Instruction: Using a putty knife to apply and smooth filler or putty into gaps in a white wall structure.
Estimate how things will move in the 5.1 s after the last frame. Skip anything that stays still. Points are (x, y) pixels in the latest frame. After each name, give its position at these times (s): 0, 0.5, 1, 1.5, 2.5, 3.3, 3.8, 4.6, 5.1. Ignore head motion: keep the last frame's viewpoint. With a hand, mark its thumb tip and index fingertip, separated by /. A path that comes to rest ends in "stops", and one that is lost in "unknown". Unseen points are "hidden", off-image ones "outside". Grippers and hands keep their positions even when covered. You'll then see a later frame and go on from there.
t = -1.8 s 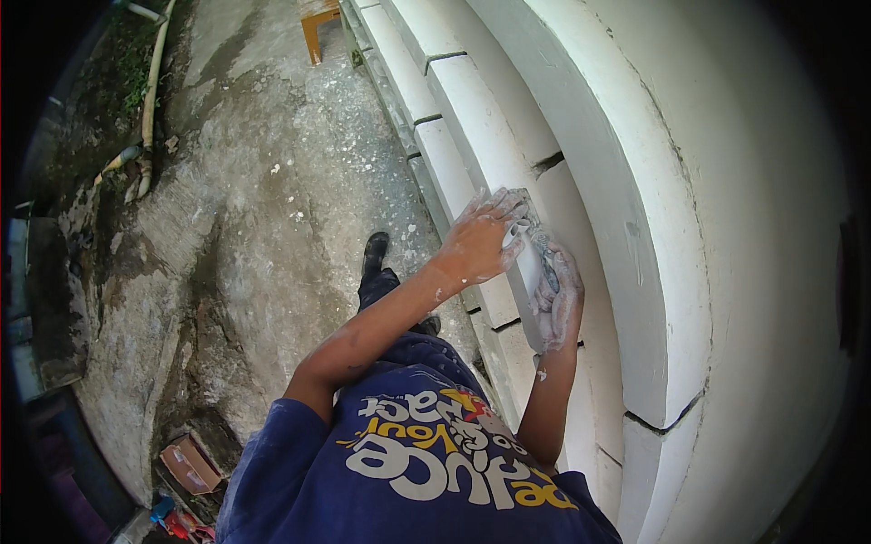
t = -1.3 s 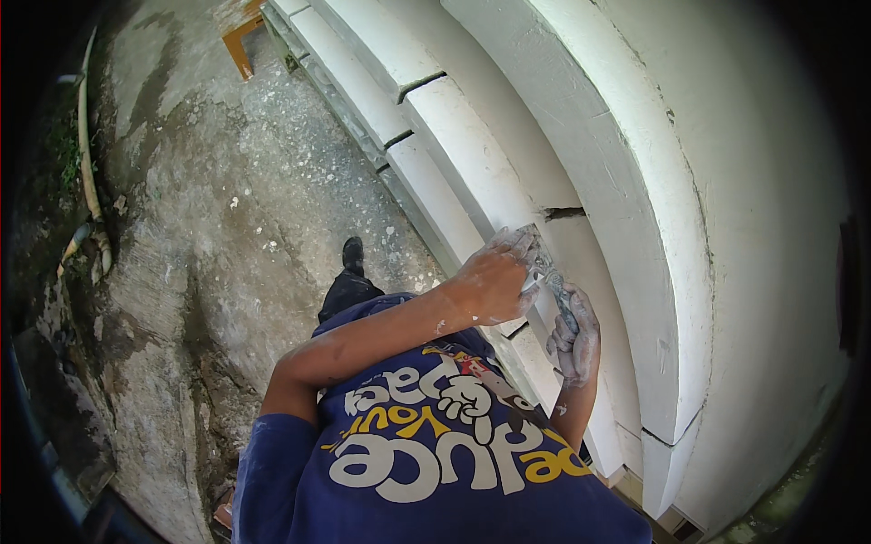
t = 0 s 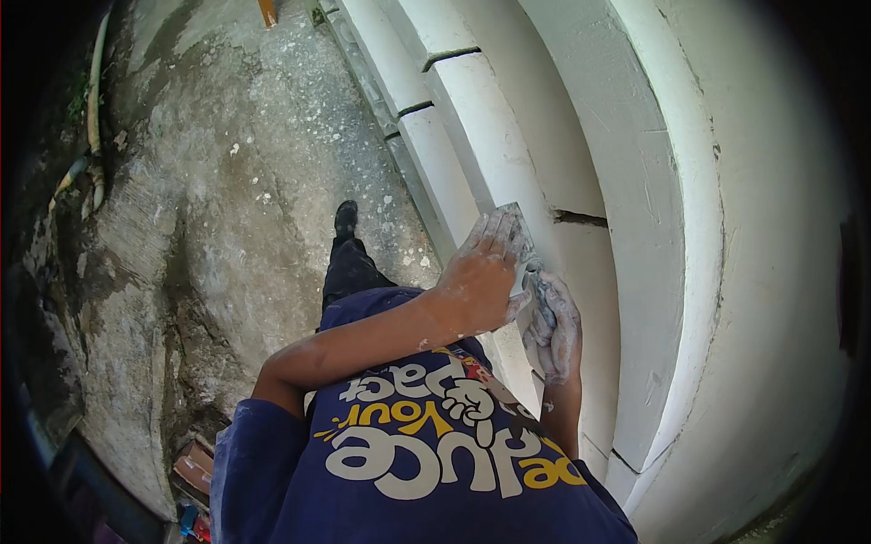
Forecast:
putty knife with plaster-stained blue handle: (532, 265) (533, 273) (532, 259) (527, 259) (506, 176) (515, 156) (509, 145) (535, 197) (531, 175)
rolled white sandpaper sheet: (520, 282) (517, 296) (523, 283) (518, 284) (498, 192) (510, 173) (501, 156) (513, 209) (507, 181)
left hand: (517, 290)/(511, 241) (508, 318)/(508, 268) (524, 307)/(509, 251) (520, 303)/(513, 234) (499, 202)/(489, 143) (511, 187)/(492, 129) (500, 161)/(483, 118) (502, 226)/(511, 168) (509, 186)/(504, 145)
right hand: (553, 287)/(541, 270) (553, 299)/(543, 285) (551, 291)/(539, 275) (543, 288)/(534, 273) (526, 198)/(515, 180) (535, 176)/(524, 163) (526, 166)/(519, 152) (559, 222)/(548, 208) (554, 203)/(544, 189)

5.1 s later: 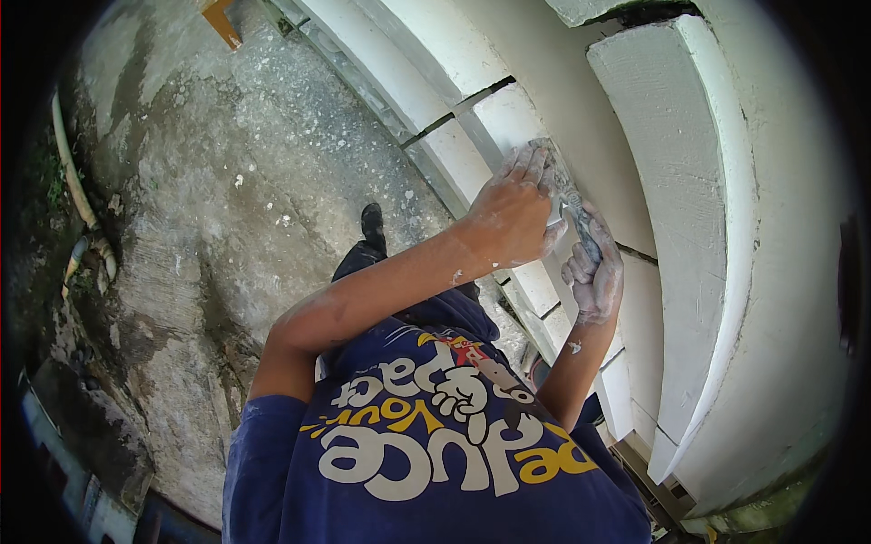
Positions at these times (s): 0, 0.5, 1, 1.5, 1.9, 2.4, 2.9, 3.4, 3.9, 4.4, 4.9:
putty knife with plaster-stained blue handle: (573, 201) (568, 205) (555, 224) (532, 222) (544, 233) (585, 290) (596, 342) (585, 390) (552, 393) (553, 380) (523, 376)
rolled white sandpaper sheet: (554, 214) (557, 211) (556, 221) (554, 210) (536, 234) (547, 239) (556, 257) (588, 365) (549, 289) (347, 205) (519, 293)
left hand: (557, 221)/(543, 173) (560, 228)/(541, 184) (557, 233)/(529, 210) (552, 227)/(518, 221) (535, 242)/(527, 209) (547, 248)/(559, 194) (556, 268)/(581, 233) (588, 372)/(605, 351) (567, 276)/(586, 257) (344, 181)/(347, 185) (529, 305)/(528, 299)
right hand: (597, 226)/(583, 207) (591, 228)/(575, 210) (574, 247)/(561, 225) (547, 250)/(533, 225) (564, 268)/(553, 243) (601, 327)/(593, 304) (604, 374)/(602, 353) (581, 417)/(586, 399) (551, 418)/(553, 401) (555, 400)/(554, 383) (522, 393)/(523, 374)

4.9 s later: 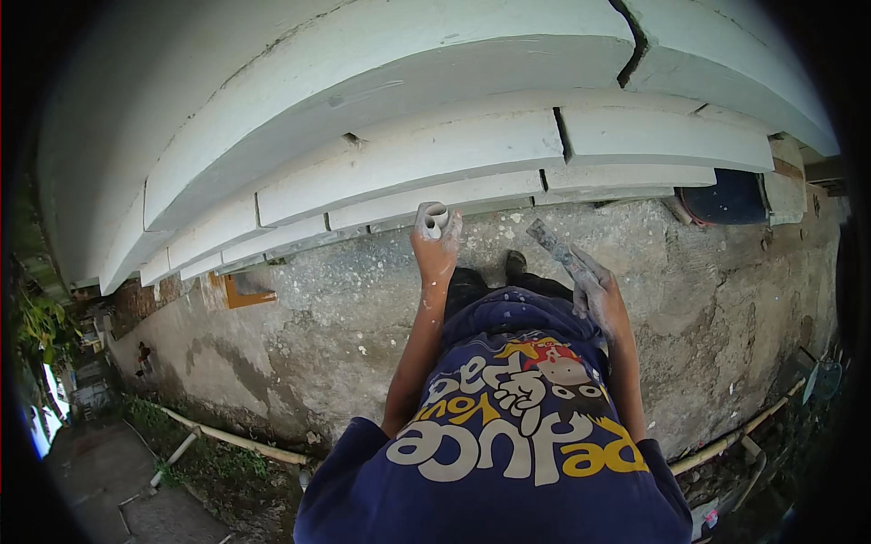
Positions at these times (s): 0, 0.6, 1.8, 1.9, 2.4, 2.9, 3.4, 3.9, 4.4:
putty knife with plaster-stained blue handle: (562, 253) (580, 243) (579, 208) (579, 206) (574, 196) (573, 192) (567, 175) (573, 177) (572, 160)
rolled white sandpaper sheet: (435, 220) (354, 233) (487, 192) (508, 184) (506, 168) (503, 166) (505, 167) (504, 164) (510, 160)
left hand: (459, 213)/(451, 212) (371, 222)/(368, 223) (492, 199)/(519, 166) (515, 190)/(537, 160) (524, 173)/(534, 153) (524, 172)/(529, 156) (525, 175)/(530, 159) (525, 172)/(525, 160) (533, 168)/(532, 156)
right hand: (574, 267)/(571, 250) (594, 261)/(592, 243) (577, 244)/(595, 221) (579, 246)/(595, 221) (578, 235)/(587, 204) (577, 230)/(584, 204) (575, 220)/(582, 191) (576, 214)/(581, 182) (576, 203)/(583, 167)

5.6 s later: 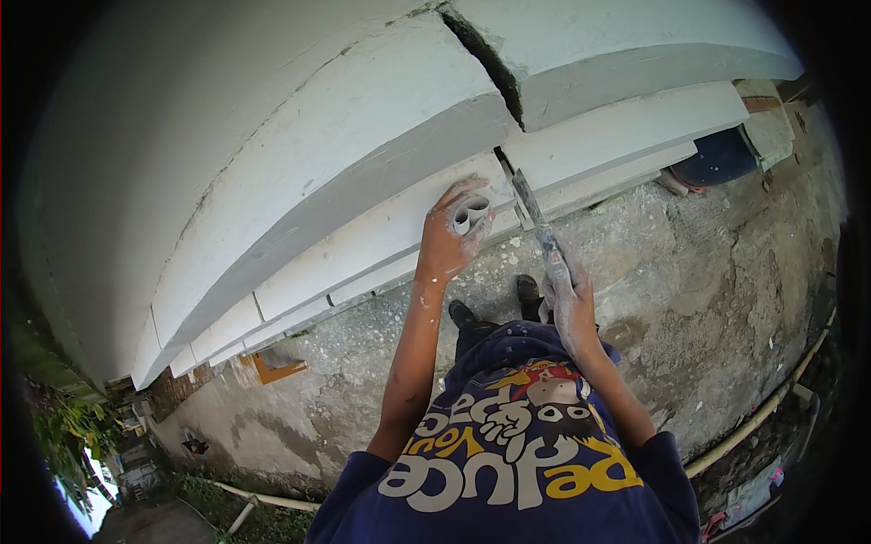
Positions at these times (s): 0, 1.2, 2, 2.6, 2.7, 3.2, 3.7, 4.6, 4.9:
putty knife with plaster-stained blue handle: (539, 224) (521, 212) (549, 261) (538, 241) (531, 244) (525, 237) (528, 229) (520, 231) (520, 235)
right hand: (550, 258)/(549, 233) (525, 235)/(524, 223) (553, 285)/(554, 265) (544, 281)/(550, 249) (538, 278)/(545, 248) (528, 276)/(538, 247) (527, 272)/(534, 245) (524, 270)/(528, 247) (523, 268)/(531, 240)

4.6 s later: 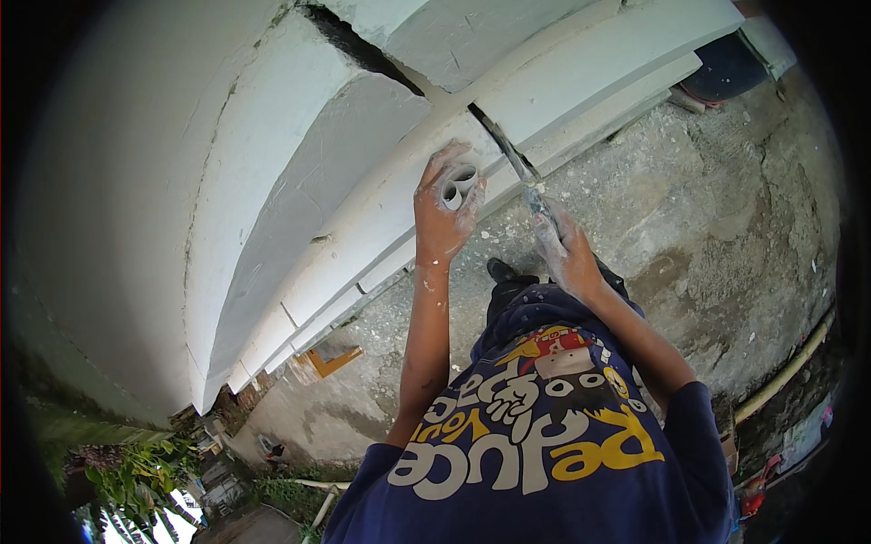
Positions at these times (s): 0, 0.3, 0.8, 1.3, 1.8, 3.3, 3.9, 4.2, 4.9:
putty knife with plaster-stained blue handle: (527, 185) (525, 190) (529, 183) (521, 180) (515, 196) (550, 147) (652, 69) (514, 175) (509, 191)
rolled white sandpaper sheet: (457, 186) (458, 187) (460, 188) (459, 189) (453, 188) (444, 189) (433, 191) (430, 194) (505, 231)
left hand: (483, 183)/(477, 167) (483, 182)/(477, 169) (483, 182)/(477, 174) (478, 194)/(475, 181) (473, 189)/(468, 182) (470, 185)/(461, 174) (467, 188)/(456, 161) (465, 187)/(449, 161) (489, 200)/(511, 214)
right hand: (538, 226)/(539, 200) (535, 226)/(538, 193) (540, 223)/(541, 195) (537, 232)/(540, 185) (534, 244)/(533, 196) (572, 204)/(578, 160) (648, 102)/(662, 81) (540, 219)/(539, 177) (527, 254)/(524, 202)

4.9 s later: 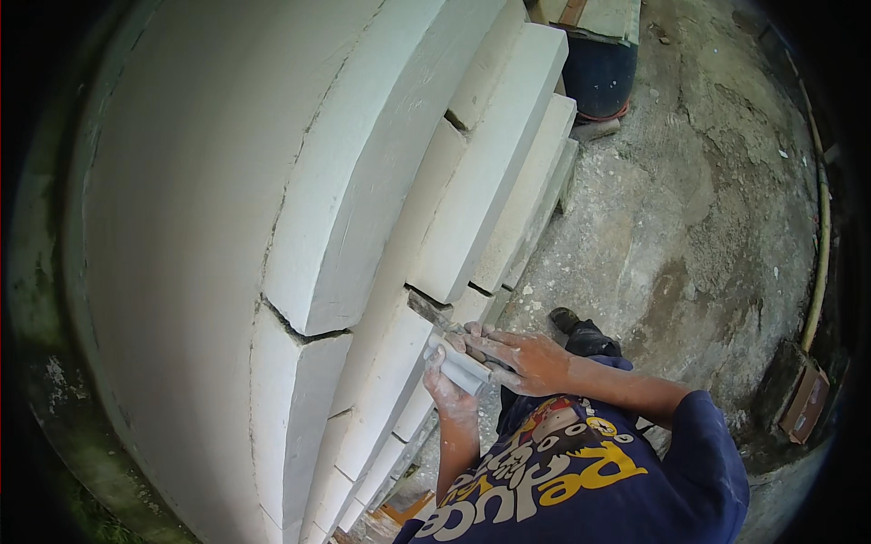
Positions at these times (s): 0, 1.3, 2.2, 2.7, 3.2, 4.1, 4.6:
putty knife with plaster-stained blue handle: (457, 333) (480, 200) (489, 160) (466, 156) (464, 152) (459, 152) (466, 143)
rolled white sandpaper sheet: (460, 366) (494, 238) (449, 258) (421, 294) (421, 298) (421, 293) (424, 289)
left hand: (439, 350)/(462, 352) (494, 223)/(487, 217) (457, 258)/(458, 236) (419, 295)/(419, 270) (419, 300)/(415, 268) (425, 290)/(419, 265) (421, 294)/(420, 263)
right hand: (492, 372)/(471, 336) (502, 265)/(502, 190) (486, 178)/(488, 149) (458, 179)/(470, 151) (457, 178)/(470, 150) (451, 178)/(467, 147) (455, 168)/(473, 138)

